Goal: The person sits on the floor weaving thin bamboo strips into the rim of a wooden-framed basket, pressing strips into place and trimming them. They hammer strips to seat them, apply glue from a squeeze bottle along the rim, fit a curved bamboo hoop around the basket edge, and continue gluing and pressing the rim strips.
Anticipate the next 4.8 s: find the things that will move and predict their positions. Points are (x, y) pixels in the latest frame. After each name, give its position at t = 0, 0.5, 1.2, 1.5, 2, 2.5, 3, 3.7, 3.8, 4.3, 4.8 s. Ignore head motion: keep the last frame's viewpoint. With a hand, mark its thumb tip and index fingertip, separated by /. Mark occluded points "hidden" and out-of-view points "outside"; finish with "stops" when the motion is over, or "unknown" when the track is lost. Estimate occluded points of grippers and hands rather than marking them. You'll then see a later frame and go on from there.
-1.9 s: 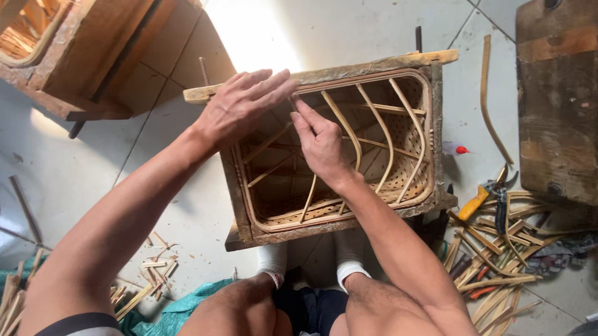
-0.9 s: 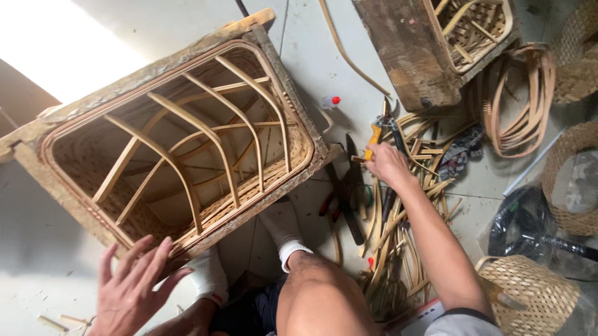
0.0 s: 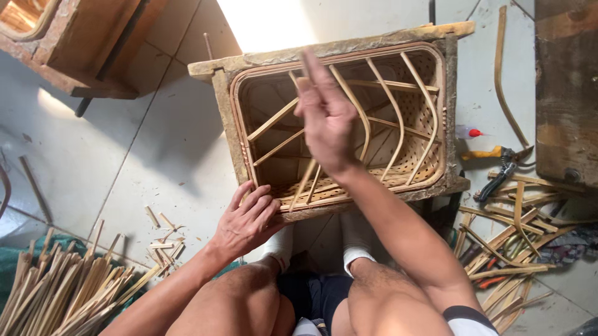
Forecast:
hammer with dark handle: (444, 237) (444, 237) (444, 237) (444, 237) (444, 237) (444, 237) (451, 217) (354, 234) (364, 234) (479, 224) (463, 219)
thin bamboo strip: (308, 154) (299, 154) (298, 154) (298, 152) (304, 149) (305, 127) stops
left hand: (283, 221)/(277, 199) (283, 224)/(278, 203) (250, 87)/(267, 66) (245, 90)/(266, 68) (272, 207)/(280, 187) (266, 228)/(292, 210) (270, 223)/(300, 206) (276, 217)/(304, 197) (276, 218)/(304, 198) (282, 221)/(293, 197) (272, 204)/(251, 174)
right hand: (307, 91)/(311, 56) (277, 96)/(280, 65) (270, 98)/(270, 75) (268, 99)/(268, 75) (288, 116)/(301, 76) (416, 236)/(428, 230) (429, 213)/(436, 209) (362, 234)/(359, 208) (370, 234)/(368, 209) (458, 231)/(463, 223) (446, 226)/(454, 212)

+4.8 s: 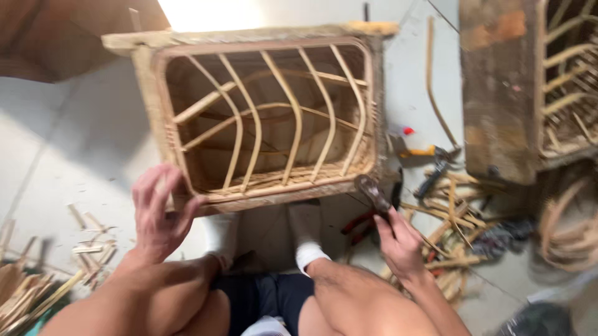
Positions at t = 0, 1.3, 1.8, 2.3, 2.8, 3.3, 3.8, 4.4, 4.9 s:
woven basket in wooden frame: (266, 121) (281, 107) (263, 111) (264, 112) (273, 122) (270, 129) (258, 125) (255, 123) (264, 93)
hammer with dark handle: (381, 205) (236, 211) (242, 109) (226, 49) (277, 56) (322, 42) (403, 63) (399, 126) (426, 107)
left hand: (205, 198)/(181, 166) (157, 161)/(185, 155) (108, 97)/(120, 89) outside/(174, 44) outside/(214, 46) (233, 4)/(211, 49) (218, 145)/(223, 124) (221, 212)/(213, 183) (198, 172)/(192, 136)
right hand: (378, 218)/(385, 205) (252, 218)/(237, 189) (252, 123)/(245, 97) (238, 63)/(230, 31) (282, 73)/(280, 38) (326, 55)/(328, 24) (403, 73)/(409, 52) (402, 134)/(404, 117) (410, 100)/(416, 98)

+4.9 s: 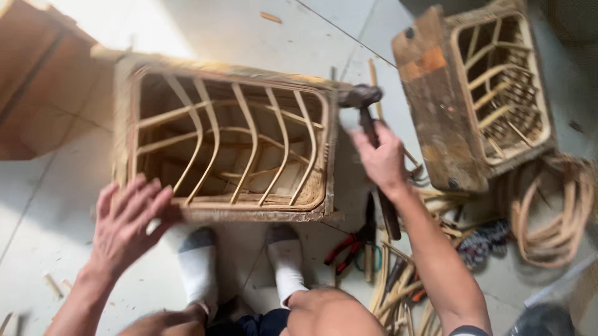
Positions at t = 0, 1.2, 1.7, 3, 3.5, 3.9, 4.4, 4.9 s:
woven basket in wooden frame: (229, 140) (245, 119) (247, 121) (250, 112) (255, 112) (251, 117) stops
hammer with dark handle: (371, 135) (355, 137) (322, 57) (193, 91) (195, 200) (326, 227) (333, 225) (345, 216)
left hand: (174, 219)/(165, 186) (179, 177)/(172, 152) (184, 187)/(176, 164) (187, 179)/(183, 159) (179, 223)/(182, 206) (211, 232)/(212, 212) (206, 235)/(227, 212) (210, 234)/(225, 211)
right hand: (356, 131)/(362, 129) (346, 122)/(341, 130) (297, 20)/(302, 40) (200, 103)/(196, 83) (208, 215)/(196, 184) (326, 237)/(324, 218) (330, 236)/(329, 218) (340, 232)/(342, 220)

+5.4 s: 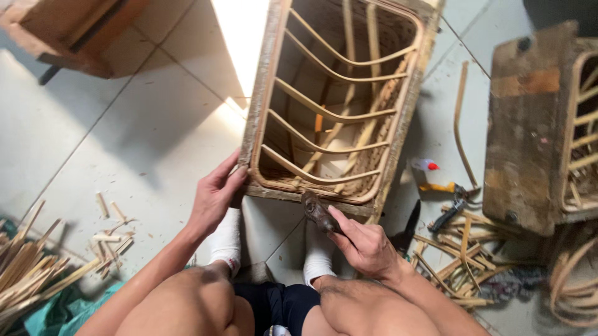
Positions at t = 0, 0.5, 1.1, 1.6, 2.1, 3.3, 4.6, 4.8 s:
woven basket in wooden frame: (335, 98) (340, 91) (337, 100) (327, 104) (320, 122) (319, 129) stops
hammer with dark handle: (327, 221) (262, 168) (414, 222) (363, 240) (363, 240) hidden hidden hidden
glue bottle with red nozzle: (423, 165) (423, 165) (423, 165) (423, 165) (423, 165) (367, 18) (382, 18) (394, 23)
left hand: (242, 172)/(241, 149) (229, 161)/(244, 149) (284, 205)/(281, 176) (280, 206)/(276, 184) (244, 151)/(238, 131) (283, 30)/(265, 8) (283, 28)/(265, 0) (282, 28)/(265, 6)
right hand: (332, 236)/(331, 207) (268, 183)/(265, 149) (396, 235)/(406, 220) (355, 244)/(361, 234) (404, 191)/(430, 185) (364, 43)/(372, 9) (381, 38)/(390, 14) (391, 45)/(401, 18)

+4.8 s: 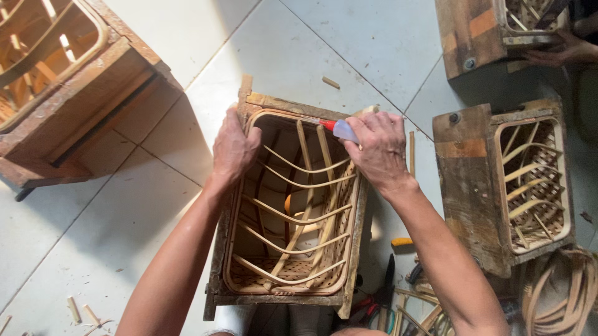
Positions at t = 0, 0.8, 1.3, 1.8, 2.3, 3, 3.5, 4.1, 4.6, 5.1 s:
glue bottle with red nozzle: (343, 130) (373, 139) (382, 138) (389, 171) (370, 196) (364, 227) (362, 267) (358, 297) (353, 308) (360, 331)
left hand: (253, 128)/(238, 110) (249, 128)/(235, 114) (246, 130)/(234, 117) (250, 129)/(237, 118) (247, 129)/(236, 122) (250, 129)/(240, 120) (253, 126)/(241, 116) (253, 126)/(242, 115) (258, 122)/(244, 111) (231, 270)/(211, 235)
right hand: (344, 140)/(349, 123) (372, 146)/(378, 130) (382, 145)/(388, 131) (381, 179)/(385, 171) (373, 194)/(365, 198) (365, 223)/(360, 232) (361, 264)/(356, 267) (357, 291)/(351, 294) (353, 301)/(348, 307) (352, 335)/(361, 316)

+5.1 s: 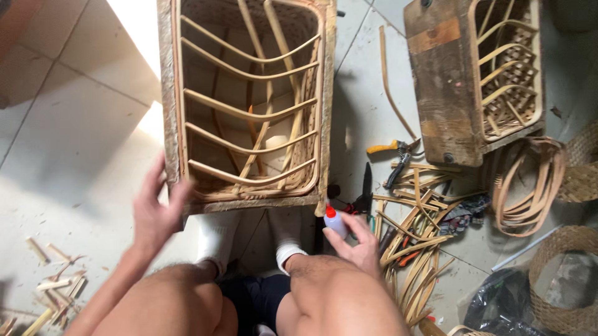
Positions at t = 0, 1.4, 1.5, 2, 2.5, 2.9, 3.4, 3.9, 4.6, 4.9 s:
glue bottle with red nozzle: (335, 223) (309, 200) (308, 200) (288, 196) (260, 196) (254, 197) (223, 138) (189, 133) (187, 99) (188, 101)
left hand: (192, 181)/(161, 147) (204, 198)/(173, 156) (201, 197)/(173, 156) (199, 196)/(174, 157) (201, 195)/(177, 156) (198, 194)/(176, 155) (190, 185)/(180, 159) (189, 183)/(182, 159) stops
right hand: (329, 231)/(336, 214) (312, 205)/(309, 186) (308, 207)/(305, 186) (291, 205)/(285, 183) (267, 204)/(259, 183) (259, 207)/(253, 185) (239, 135)/(216, 119) (200, 122)/(177, 114) (197, 84)/(172, 81) (194, 83)/(178, 83)

